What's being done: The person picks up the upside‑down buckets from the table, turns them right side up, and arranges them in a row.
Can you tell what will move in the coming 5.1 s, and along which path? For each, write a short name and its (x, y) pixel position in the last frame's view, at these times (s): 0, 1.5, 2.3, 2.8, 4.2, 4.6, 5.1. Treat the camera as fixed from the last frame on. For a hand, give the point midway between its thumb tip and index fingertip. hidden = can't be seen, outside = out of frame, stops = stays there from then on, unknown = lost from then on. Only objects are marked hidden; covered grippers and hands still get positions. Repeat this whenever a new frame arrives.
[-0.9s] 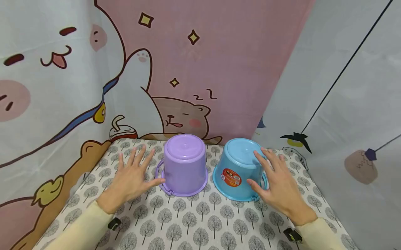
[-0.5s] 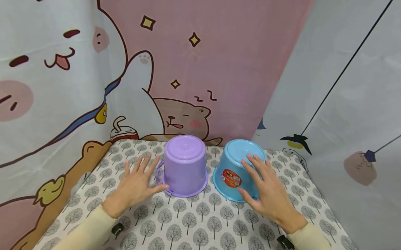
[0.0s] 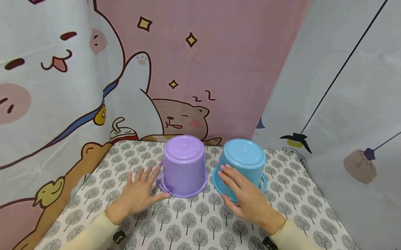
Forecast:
purple plastic bucket: (184, 167) (184, 167) (181, 167) (182, 167) (178, 162) (177, 159) (177, 154)
right hand: (223, 185) (205, 176) (203, 178) (203, 179) (202, 177) (203, 179) (204, 174)

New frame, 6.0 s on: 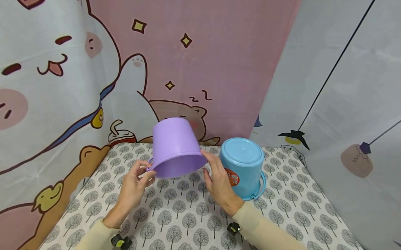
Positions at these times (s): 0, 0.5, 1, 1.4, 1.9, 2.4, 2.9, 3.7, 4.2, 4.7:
purple plastic bucket: (177, 149) (179, 152) (180, 156) (182, 158) (181, 156) (178, 156) (174, 155) stops
left hand: (157, 170) (155, 166) (154, 162) (159, 166) (157, 163) (155, 159) (153, 156) (154, 157) (156, 159) (173, 168)
right hand: (208, 161) (212, 159) (210, 164) (210, 165) (207, 165) (202, 158) (198, 151) (199, 150) (201, 154) (208, 170)

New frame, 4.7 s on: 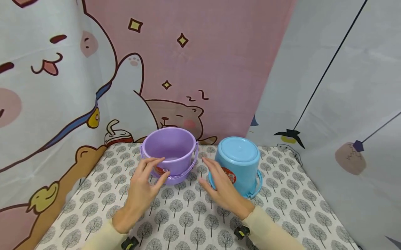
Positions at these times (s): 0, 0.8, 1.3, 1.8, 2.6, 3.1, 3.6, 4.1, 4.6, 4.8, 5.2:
blue plastic bucket: (236, 168) (236, 168) (236, 168) (236, 168) (236, 168) (236, 168) (236, 167) (236, 166) (238, 162) (240, 161) (242, 159)
left hand: (170, 168) (210, 192) (216, 192) (217, 188) (220, 181) (221, 178) (220, 178) (220, 177) (222, 173) (223, 171) (224, 170)
right hand: (205, 169) (225, 199) (244, 204) (257, 199) (259, 186) (258, 184) (263, 180) (261, 179) (261, 175) (262, 175) (265, 173)

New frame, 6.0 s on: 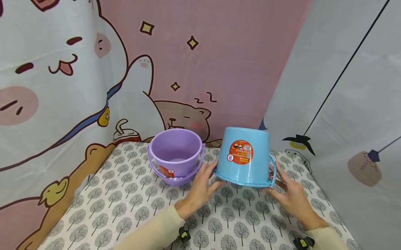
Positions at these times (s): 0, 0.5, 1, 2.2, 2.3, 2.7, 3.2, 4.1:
left hand: (225, 170) (223, 170) (220, 167) (224, 162) (224, 161) (229, 165) (229, 158) (232, 155)
right hand: (277, 177) (282, 173) (283, 175) (280, 177) (280, 177) (278, 174) (276, 166) (276, 165)

